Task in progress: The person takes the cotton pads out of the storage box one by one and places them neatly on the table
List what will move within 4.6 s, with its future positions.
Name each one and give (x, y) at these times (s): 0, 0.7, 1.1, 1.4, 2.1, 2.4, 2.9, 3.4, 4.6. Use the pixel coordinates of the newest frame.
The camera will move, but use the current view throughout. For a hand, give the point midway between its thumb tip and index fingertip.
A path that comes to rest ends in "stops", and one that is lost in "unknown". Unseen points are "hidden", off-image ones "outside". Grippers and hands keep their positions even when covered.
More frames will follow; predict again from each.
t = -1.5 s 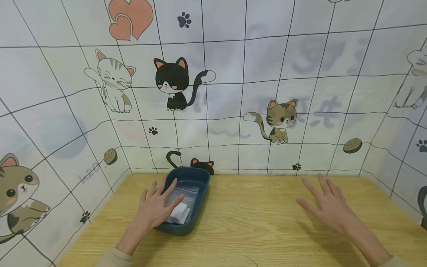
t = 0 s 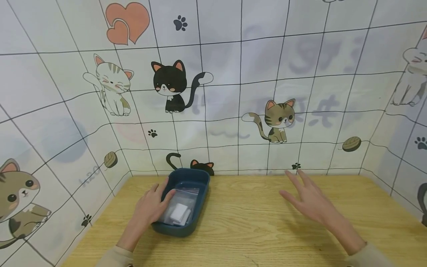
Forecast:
blue plastic storage box: (182, 202) (182, 202) (182, 202) (180, 202) (183, 202) (187, 202) (192, 202) (197, 203) (207, 202)
left hand: (172, 184) (164, 187) (162, 191) (161, 193) (163, 194) (167, 196) (173, 196) (177, 195) (188, 196)
right hand: (286, 180) (276, 178) (270, 178) (265, 177) (258, 178) (256, 179) (250, 181) (239, 183) (221, 188)

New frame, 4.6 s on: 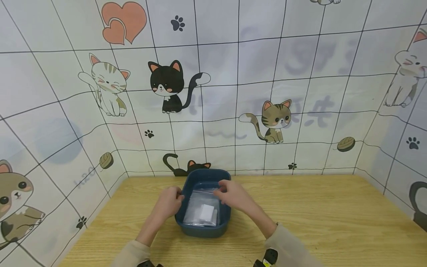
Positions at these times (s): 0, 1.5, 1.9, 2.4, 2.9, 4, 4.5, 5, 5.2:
small clear bag with cotton pad: (205, 209) (204, 208) (203, 206) (203, 205) (203, 202) (205, 197) (211, 191) (219, 186) (222, 185)
right hand: (218, 189) (218, 196) (215, 197) (212, 197) (213, 196) (216, 187) (220, 179) (229, 171) (232, 170)

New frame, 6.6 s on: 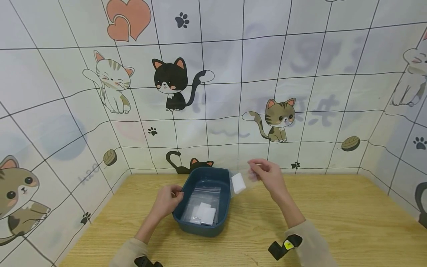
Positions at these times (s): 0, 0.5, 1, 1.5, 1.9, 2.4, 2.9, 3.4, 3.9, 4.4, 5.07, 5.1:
small clear bag with cotton pad: (242, 177) (249, 182) (251, 187) (250, 191) (251, 191) (251, 193) (251, 194) stops
right hand: (253, 164) (258, 169) (258, 174) (258, 178) (261, 184) (264, 189) (265, 191) (267, 192) (266, 186) (260, 181) (251, 177) (250, 176)

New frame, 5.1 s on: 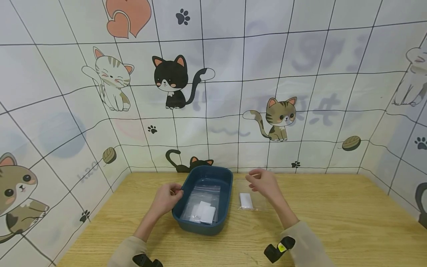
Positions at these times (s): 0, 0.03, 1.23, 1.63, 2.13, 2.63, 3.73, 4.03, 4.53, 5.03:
right hand: (251, 176) (250, 176) (234, 176) (229, 178) (223, 182) (217, 185) (210, 198) stops

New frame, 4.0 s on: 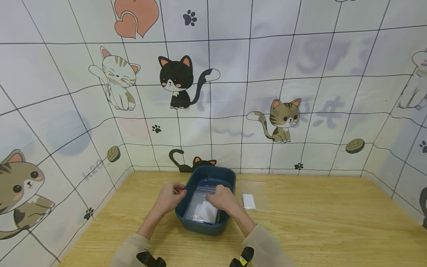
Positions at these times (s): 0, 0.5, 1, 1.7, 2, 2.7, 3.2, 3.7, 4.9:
larger clear bag with cotton pad: (202, 205) (200, 205) (199, 205) (198, 205) (198, 204) (199, 202) (201, 200) (205, 196) (218, 186)
right hand: (213, 198) (214, 199) (216, 197) (212, 201) (209, 199) (210, 191) (213, 186) (217, 182) (232, 173)

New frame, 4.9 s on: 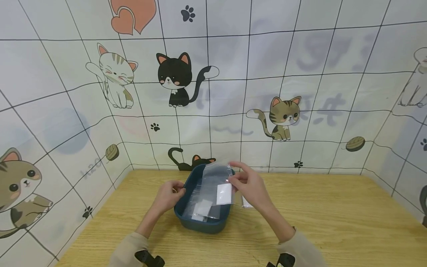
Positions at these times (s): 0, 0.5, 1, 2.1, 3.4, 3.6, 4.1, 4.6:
larger clear bag with cotton pad: (217, 185) (228, 175) (234, 174) (256, 172) (274, 178) (275, 179) (279, 185) (284, 190)
right hand: (231, 171) (244, 164) (250, 163) (270, 161) (286, 170) (288, 172) (292, 177) (297, 183)

